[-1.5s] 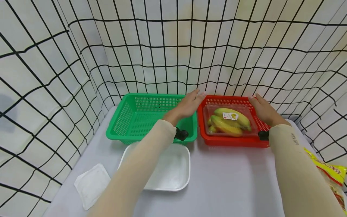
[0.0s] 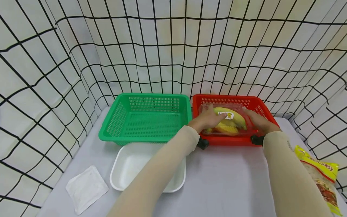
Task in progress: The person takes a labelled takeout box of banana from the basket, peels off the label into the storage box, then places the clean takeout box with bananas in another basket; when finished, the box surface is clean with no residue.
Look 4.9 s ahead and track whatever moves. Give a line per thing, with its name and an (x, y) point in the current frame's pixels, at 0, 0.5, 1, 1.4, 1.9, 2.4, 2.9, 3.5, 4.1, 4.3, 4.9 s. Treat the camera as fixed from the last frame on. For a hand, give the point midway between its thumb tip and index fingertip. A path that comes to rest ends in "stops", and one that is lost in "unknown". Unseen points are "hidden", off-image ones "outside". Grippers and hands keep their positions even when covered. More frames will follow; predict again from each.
white banana label sticker: (226, 115) (228, 114) (228, 114) (228, 114) (228, 115) (228, 115) (229, 114) (229, 114) (230, 113) (230, 112) (231, 109)
right hand: (233, 111) (237, 116) (233, 122) (233, 122) (234, 123) (235, 122) (236, 122) (236, 121) (237, 119) (238, 118) (240, 115)

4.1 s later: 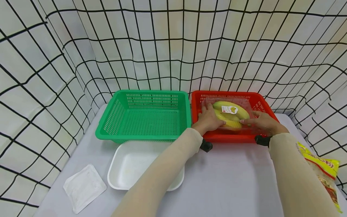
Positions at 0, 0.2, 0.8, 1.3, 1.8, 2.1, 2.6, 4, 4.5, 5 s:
clear plastic box of bananas: (228, 115) (229, 114) (229, 111) (230, 109) (233, 109) (234, 108) (238, 112) (243, 130) (244, 139) (246, 149)
white banana label sticker: (229, 110) (230, 109) (231, 106) (231, 103) (234, 103) (236, 102) (240, 106) (246, 124) (247, 133) (248, 143)
left hand: (209, 112) (210, 111) (210, 109) (210, 107) (211, 106) (212, 106) (214, 110) (215, 130) (215, 139) (216, 151)
right hand: (237, 116) (238, 115) (240, 112) (241, 110) (245, 110) (248, 109) (253, 113) (263, 134) (267, 143) (269, 153)

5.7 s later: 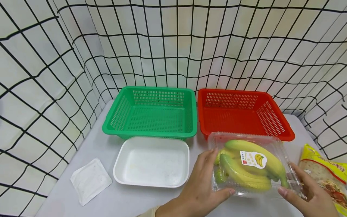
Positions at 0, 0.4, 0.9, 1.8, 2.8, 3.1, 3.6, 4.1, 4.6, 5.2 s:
clear plastic box of bananas: (251, 165) (247, 168) (242, 169) (239, 168) (238, 168) stops
white banana label sticker: (254, 159) (250, 163) (245, 164) (241, 164) stops
left hand: (219, 167) (215, 170) (213, 171) (211, 172) (209, 172) (209, 172) (209, 171) (209, 171) (209, 171) (203, 165)
right hand: (276, 172) (271, 175) (264, 176) (260, 174) (257, 172) (257, 172) (257, 172) (257, 172) (257, 171) (255, 158)

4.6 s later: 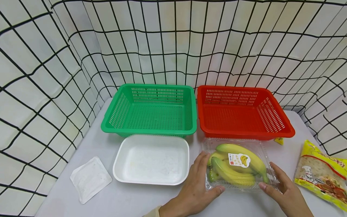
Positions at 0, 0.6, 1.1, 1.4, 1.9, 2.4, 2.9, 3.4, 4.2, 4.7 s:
left hand: (209, 169) (202, 163) stops
right hand: (257, 168) (255, 155) (241, 157) (240, 158) stops

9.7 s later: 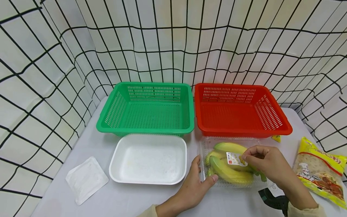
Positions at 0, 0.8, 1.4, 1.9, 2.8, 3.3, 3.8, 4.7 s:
white banana label sticker: (236, 159) (237, 159) (234, 159) (230, 160) (206, 151) (183, 148) (173, 154) (164, 156)
right hand: (235, 156) (234, 157) (233, 157) (230, 156) (204, 148) (182, 145) (170, 149) (166, 154)

